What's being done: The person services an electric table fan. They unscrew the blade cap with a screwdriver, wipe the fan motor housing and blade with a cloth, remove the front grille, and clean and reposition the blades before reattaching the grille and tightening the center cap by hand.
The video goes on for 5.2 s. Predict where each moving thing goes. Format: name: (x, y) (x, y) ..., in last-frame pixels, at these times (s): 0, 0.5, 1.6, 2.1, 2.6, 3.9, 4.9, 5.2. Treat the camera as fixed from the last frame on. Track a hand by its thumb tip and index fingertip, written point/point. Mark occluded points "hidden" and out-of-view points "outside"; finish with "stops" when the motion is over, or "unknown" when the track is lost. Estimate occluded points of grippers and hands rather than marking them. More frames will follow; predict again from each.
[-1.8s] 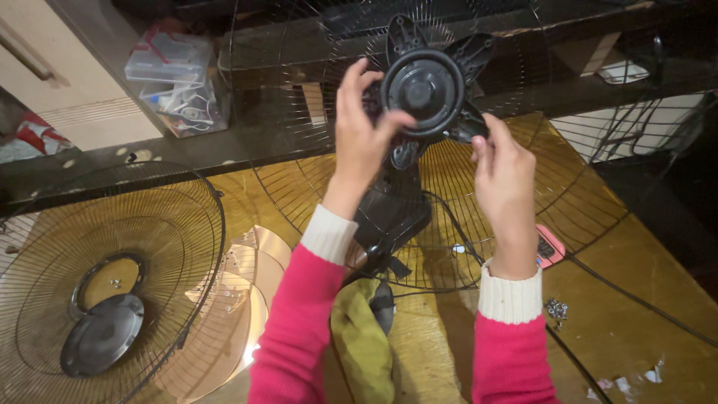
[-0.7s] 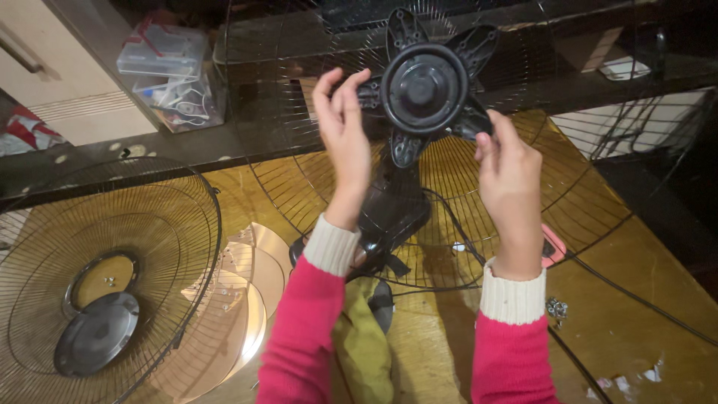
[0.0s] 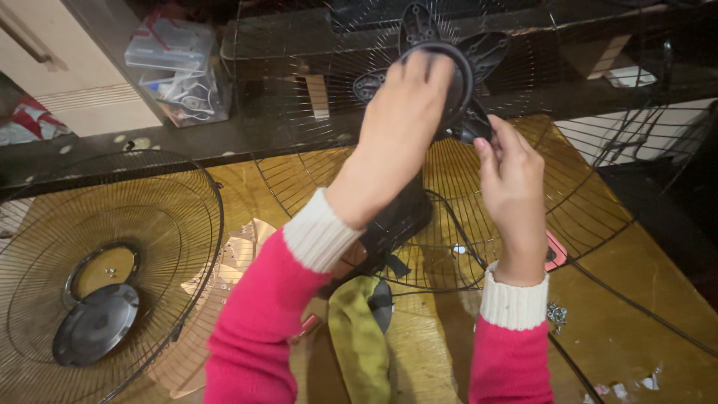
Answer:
small black blade cap: (432, 81) (435, 83) (452, 89) (440, 124) (324, 302) hidden (423, 323) (423, 323)
yellow and grey cloth: (360, 334) (360, 334) (360, 334) (360, 334) (360, 334) (359, 358) (346, 194) (383, 91)
left hand: (447, 96)/(440, 46) (452, 134)/(471, 65) (447, 113)/(443, 55) (422, 141)/(434, 104) (311, 322)/(304, 287) outside (358, 154)/(347, 123) (402, 100)/(412, 56)
right hand: (479, 138)/(486, 115) (476, 142)/(483, 119) (472, 145)/(482, 122) (448, 157)/(474, 98) (343, 325)/(319, 301) outside/(388, 386) (468, 244)/(476, 211) (422, 138)/(489, 39)

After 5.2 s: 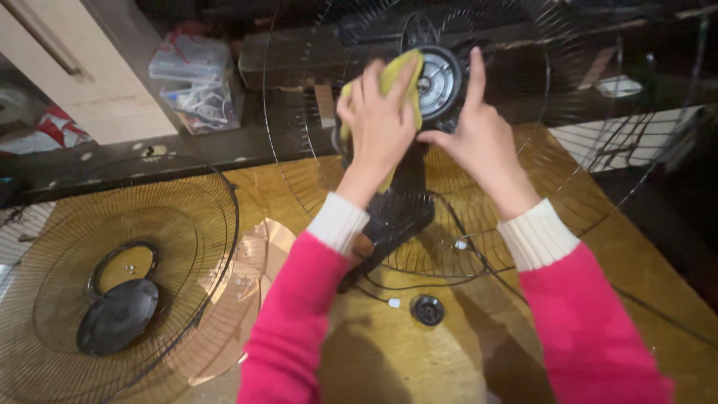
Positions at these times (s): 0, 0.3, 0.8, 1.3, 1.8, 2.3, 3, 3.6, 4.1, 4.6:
yellow and grey cloth: (387, 95) (392, 91) (369, 142) (367, 146) (360, 166) (339, 372) (370, 359) stops
round wire front grille: (121, 273) (121, 273) (121, 273) (121, 273) (121, 273) (121, 273) (121, 273) (111, 268) (128, 270) (182, 277)
left hand: (404, 104)/(413, 65) (404, 106)/(417, 64) (412, 130)/(412, 90) (433, 133)/(435, 91) (432, 142)/(432, 106) (332, 341)/(360, 309) outside (198, 331)/(185, 320) (195, 355)/(194, 344) (260, 390)/(255, 369)
right hand: (422, 138)/(481, 49) (429, 134)/(469, 59) (433, 143)/(472, 68) (441, 140)/(479, 75) (444, 144)/(484, 77) (388, 252)/(408, 215) (390, 314)/(364, 308) (281, 305)/(248, 298) (232, 301)/(204, 297) (296, 324)/(266, 320)

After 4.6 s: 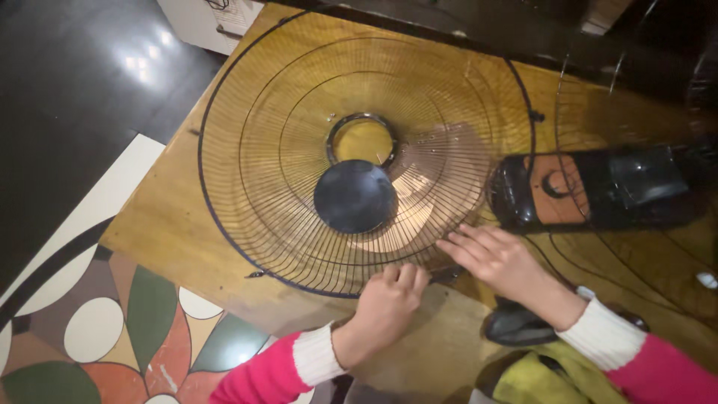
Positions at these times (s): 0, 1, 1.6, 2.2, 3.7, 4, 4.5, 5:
round wire front grille: (362, 146) (384, 157) (383, 163) (371, 159) (376, 156) (375, 156) (372, 153) (365, 165)
black grille center disc: (355, 196) (355, 196) (368, 221) (282, 226) (366, 154) (370, 150) (367, 142) (362, 157)
left hand: (410, 295)/(413, 275) (419, 325)/(421, 307) (376, 264)/(378, 236) (283, 297)/(288, 288) (387, 184)/(389, 160) (394, 179)/(381, 159) (391, 178)/(377, 149) (386, 198)/(367, 165)
right hand: (468, 259)/(442, 238) (478, 297)/(457, 277) (481, 297)/(445, 276) (472, 269)/(418, 247) (445, 276)/(406, 255) (442, 278)/(396, 255) (451, 283)/(408, 237) (488, 267)/(447, 250)

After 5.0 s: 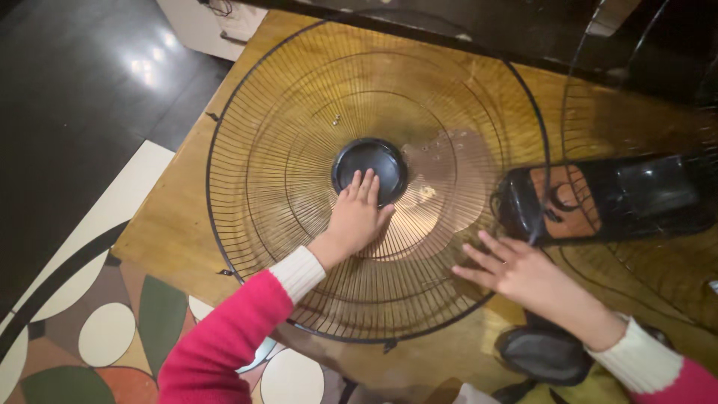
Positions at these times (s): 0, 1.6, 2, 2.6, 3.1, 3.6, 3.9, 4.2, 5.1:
left hand: (393, 207)/(374, 174) (371, 206)/(375, 180) (372, 206)/(374, 182) (376, 213)/(382, 179) (366, 188)/(381, 182) (369, 208)/(378, 178) (376, 209)/(383, 180) (373, 210)/(383, 184) (373, 210)/(383, 185)
right hand: (496, 278)/(455, 260) (641, 206)/(580, 77) unknown

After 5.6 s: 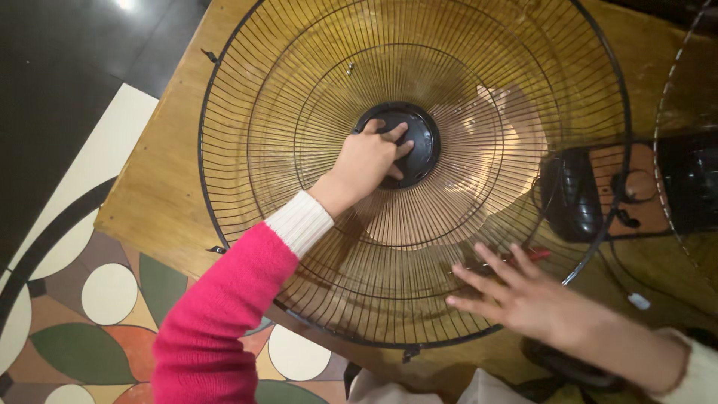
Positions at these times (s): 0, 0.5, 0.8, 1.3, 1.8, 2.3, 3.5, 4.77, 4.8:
round wire front grille: (399, 146) (401, 144) (402, 144) (402, 144) (400, 144) (398, 142) (407, 148) (428, 152) (427, 152)
black grille center disc: (398, 145) (398, 143) (401, 143) (401, 143) (399, 143) (397, 141) (406, 148) (428, 151) (426, 151)
small silver screws: (351, 68) (351, 68) (351, 68) (351, 68) (351, 68) (351, 68) (351, 68) (342, 89) (341, 89)
left hand: (395, 177)/(407, 146) (397, 173)/(408, 142) (397, 174)/(409, 144) (397, 174)/(410, 144) (396, 174)/(407, 144) (394, 172)/(406, 142) (277, 84)/(282, 63) (346, 90)/(344, 88) (345, 84)/(344, 85)
right hand: (515, 304)/(444, 292) (512, 304)/(447, 292) (513, 304)/(448, 295) (513, 305)/(447, 297) (509, 308)/(445, 295) (426, 188)/(425, 130) (429, 196)/(432, 145) (427, 208)/(450, 163) (426, 207)/(449, 163)

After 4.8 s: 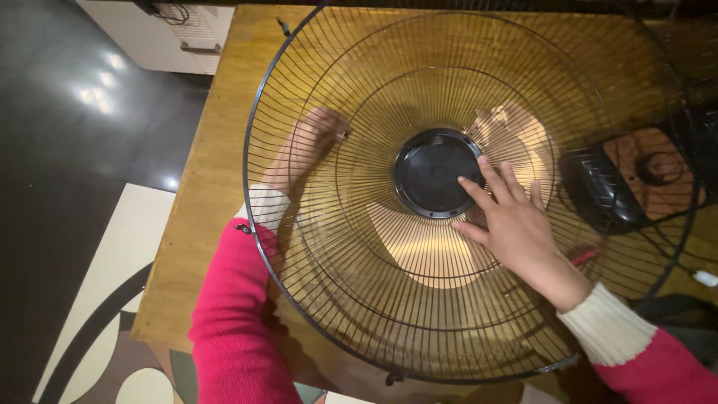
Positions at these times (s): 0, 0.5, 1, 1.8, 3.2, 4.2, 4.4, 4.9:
round wire front grille: (440, 174) (432, 182) (433, 182) (428, 186) (428, 186) (425, 185) stops
black grille center disc: (439, 173) (431, 181) (433, 181) (424, 186) stops
small silver screws: (343, 134) hidden hidden (438, 193) (438, 193) hidden hidden hidden
left hand: (346, 128)/(345, 129) (260, 123)/(269, 125) (407, 198)/(411, 191) (437, 219)/(432, 169) (430, 212)/(432, 168) (441, 199)/(439, 193) (443, 201)/(441, 197) (427, 198)/(431, 191)
right hand: (454, 228)/(464, 179) (452, 230)/(454, 182) (467, 224)/(458, 152) stops

